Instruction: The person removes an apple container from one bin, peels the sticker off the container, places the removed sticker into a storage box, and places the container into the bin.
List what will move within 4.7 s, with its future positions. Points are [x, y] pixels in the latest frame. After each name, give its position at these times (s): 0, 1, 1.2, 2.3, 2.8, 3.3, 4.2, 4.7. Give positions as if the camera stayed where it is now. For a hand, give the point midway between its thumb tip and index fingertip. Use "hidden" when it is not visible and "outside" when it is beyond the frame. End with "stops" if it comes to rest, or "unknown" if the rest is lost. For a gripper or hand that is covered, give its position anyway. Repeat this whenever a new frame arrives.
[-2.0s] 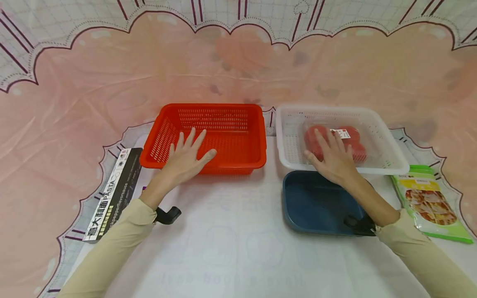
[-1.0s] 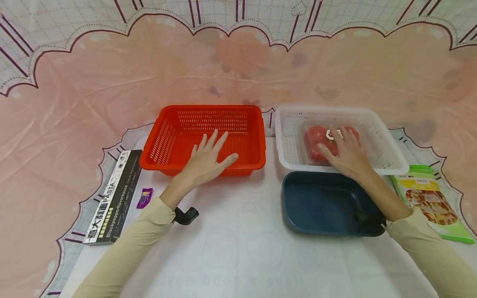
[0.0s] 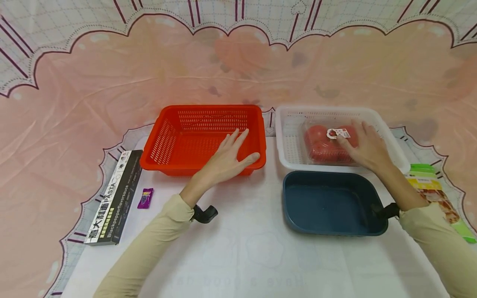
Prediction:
left hand: [249, 142] [277, 142] [282, 141] [286, 140] [285, 142] stops
right hand: [340, 129] [355, 125] [356, 126] [359, 128] [358, 132] [355, 134] [353, 137] [356, 134]

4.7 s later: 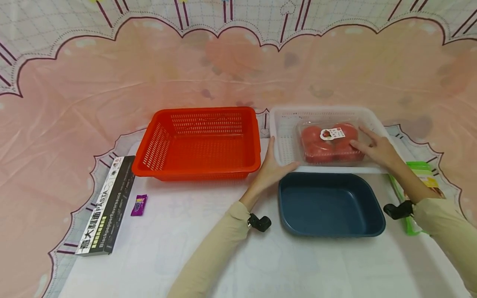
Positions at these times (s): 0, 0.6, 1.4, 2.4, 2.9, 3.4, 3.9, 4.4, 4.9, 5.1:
clear plastic container of red fruit: [332, 143] [336, 142] [336, 138] [334, 134] [335, 133] [337, 130] [335, 129] [329, 127] [325, 121] [320, 120]
white fruit label sticker: [332, 133] [335, 133] [330, 129] [328, 125] [330, 123] [335, 119] [335, 119] [329, 114] [326, 109] [321, 107]
left hand: [280, 147] [279, 148] [280, 148] [280, 148] [280, 148] [281, 146] [289, 130] [298, 110] [296, 107] [292, 105]
right hand: [350, 133] [359, 129] [358, 116] [360, 113] [363, 113] [368, 118] [367, 118] [362, 116] [356, 115] [350, 115]

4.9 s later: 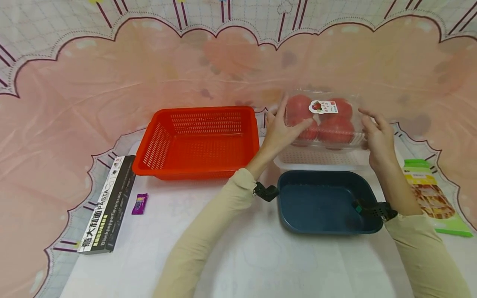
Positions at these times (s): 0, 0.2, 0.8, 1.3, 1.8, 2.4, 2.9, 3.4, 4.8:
clear plastic container of red fruit: [323, 119] [318, 118] [307, 118] [283, 123] [262, 136] [246, 157] [234, 175] [225, 199] [221, 217]
white fruit label sticker: [323, 107] [319, 106] [308, 105] [284, 111] [261, 125] [244, 148] [233, 165] [225, 189] [220, 207]
left hand: [294, 105] [290, 104] [278, 104] [252, 112] [226, 130] [207, 159] [195, 180] [187, 203] [187, 221]
right hand: [354, 113] [348, 113] [334, 114] [308, 125] [285, 143] [270, 166] [260, 183] [250, 206] [245, 215]

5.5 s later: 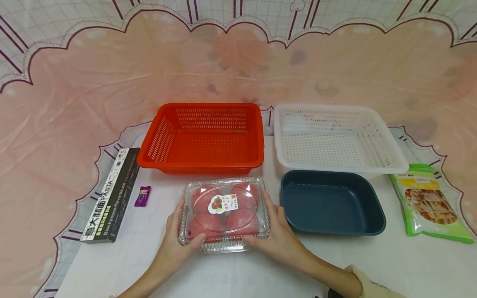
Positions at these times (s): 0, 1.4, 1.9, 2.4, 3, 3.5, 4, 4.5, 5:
left hand: [189, 214] [190, 213] [190, 213] [190, 213] [184, 196] [191, 185] stops

